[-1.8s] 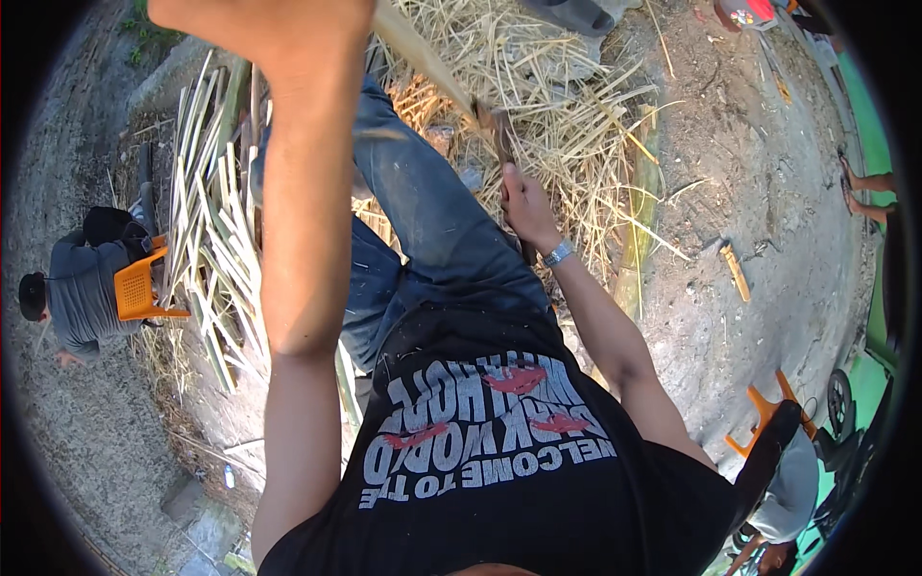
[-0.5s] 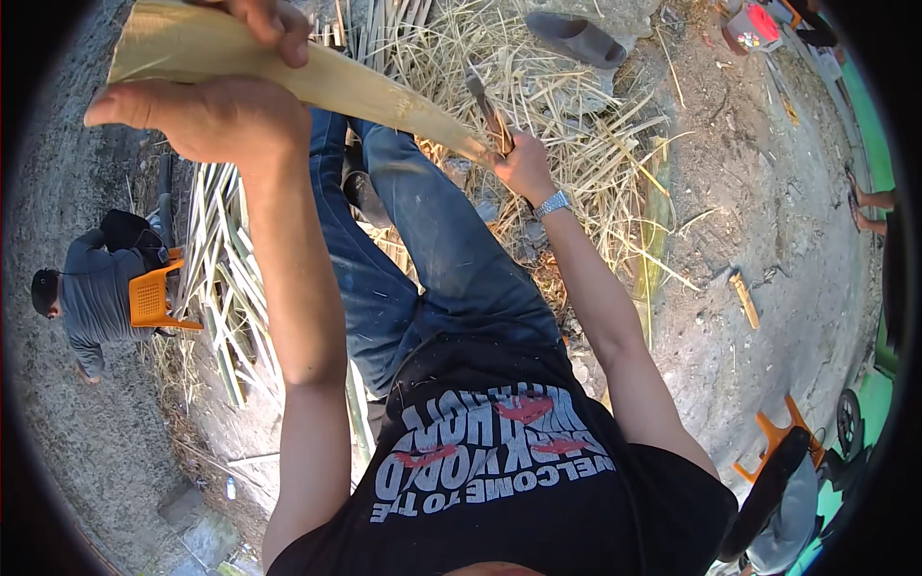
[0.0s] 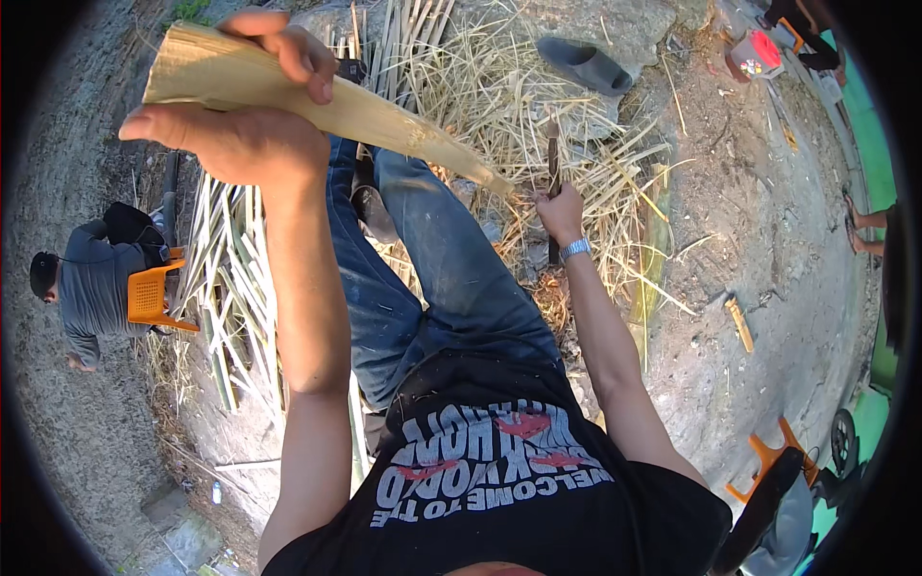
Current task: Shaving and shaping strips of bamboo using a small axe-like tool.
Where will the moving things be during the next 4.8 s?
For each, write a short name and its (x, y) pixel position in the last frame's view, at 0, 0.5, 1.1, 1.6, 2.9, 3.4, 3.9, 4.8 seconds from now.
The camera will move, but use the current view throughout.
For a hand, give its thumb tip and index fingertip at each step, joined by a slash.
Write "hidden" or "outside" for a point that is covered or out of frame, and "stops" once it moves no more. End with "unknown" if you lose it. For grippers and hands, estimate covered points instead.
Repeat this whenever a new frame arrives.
wide flat bamboo strip: (363, 115) (362, 113) (360, 115) (340, 127) (337, 129) (336, 131) (349, 118) (474, 181)
small axe with dark handle: (555, 173) (513, 138) (506, 131) (581, 192) (528, 135) (487, 127) (542, 168) (598, 207)
left hand: (115, 192)/(257, 41) (112, 207)/(268, 35) (108, 201)/(255, 38) (122, 210)/(247, 55) (119, 217)/(239, 68) (121, 219)/(243, 52) (128, 150)/(255, 36) unknown
right hand: (533, 187)/(546, 186) (484, 162)/(492, 151) (496, 159)/(503, 151) (562, 212)/(578, 215) (506, 163)/(509, 149) (465, 157)/(479, 146) (522, 184)/(538, 199) (616, 223)/(571, 267)

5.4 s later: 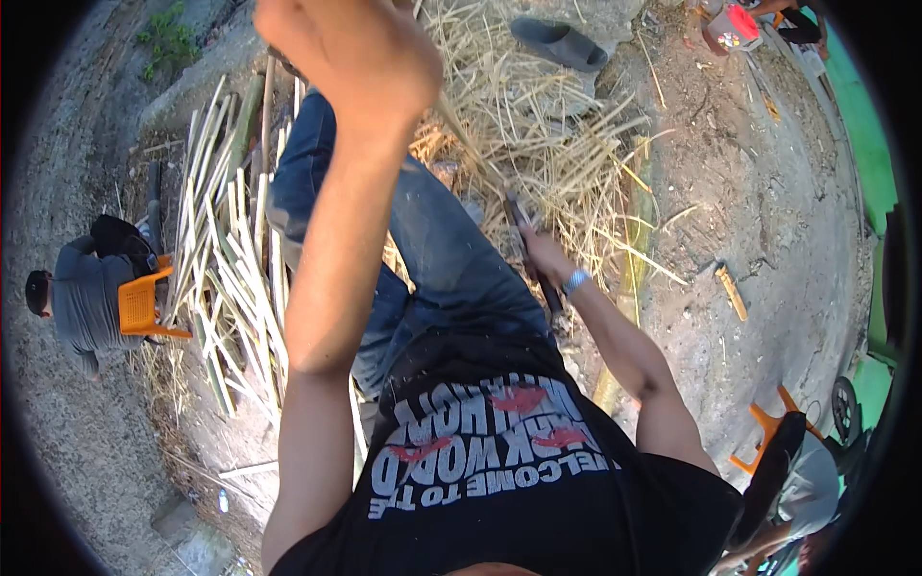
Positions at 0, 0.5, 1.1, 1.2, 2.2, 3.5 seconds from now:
wide flat bamboo strip: (447, 115) (411, 71) (398, 96) (390, 96) (333, 110) (316, 121)
small axe with dark handle: (526, 238) (558, 139) (506, 125) (511, 110) (498, 126) (481, 193)
right hand: (518, 220)/(524, 255) (553, 164)/(557, 175) (515, 133)/(515, 180) (526, 133)/(519, 180) (480, 151)/(487, 187) (479, 193)/(494, 223)

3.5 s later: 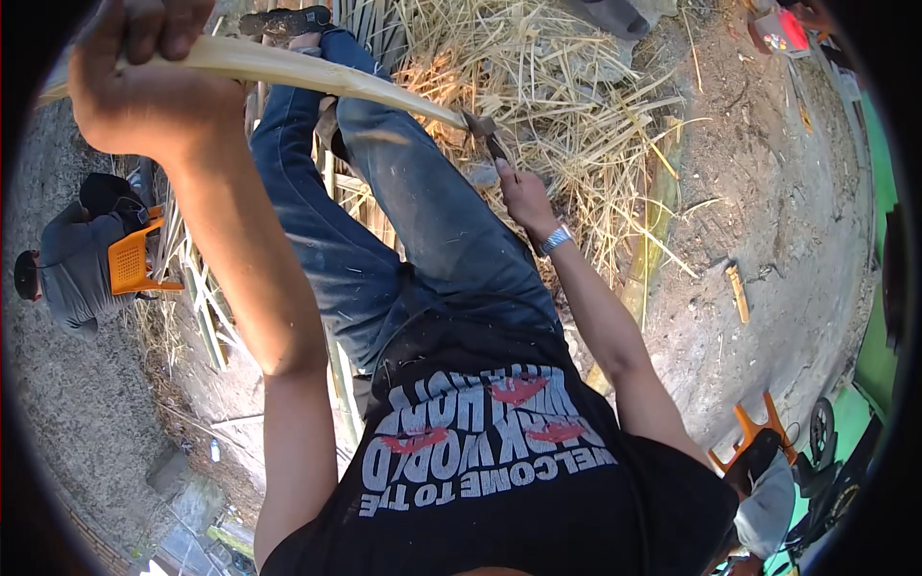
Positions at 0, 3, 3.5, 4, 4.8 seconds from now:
wide flat bamboo strip: (310, 73) hidden hidden hidden (363, 82)
small axe with dark handle: (500, 156) (518, 145) (525, 155) (526, 157) (530, 140)
right hand: (497, 156)/(509, 190) (517, 122)/(520, 156) (517, 137)/(520, 172) (522, 143)/(523, 179) (528, 143)/(527, 178)

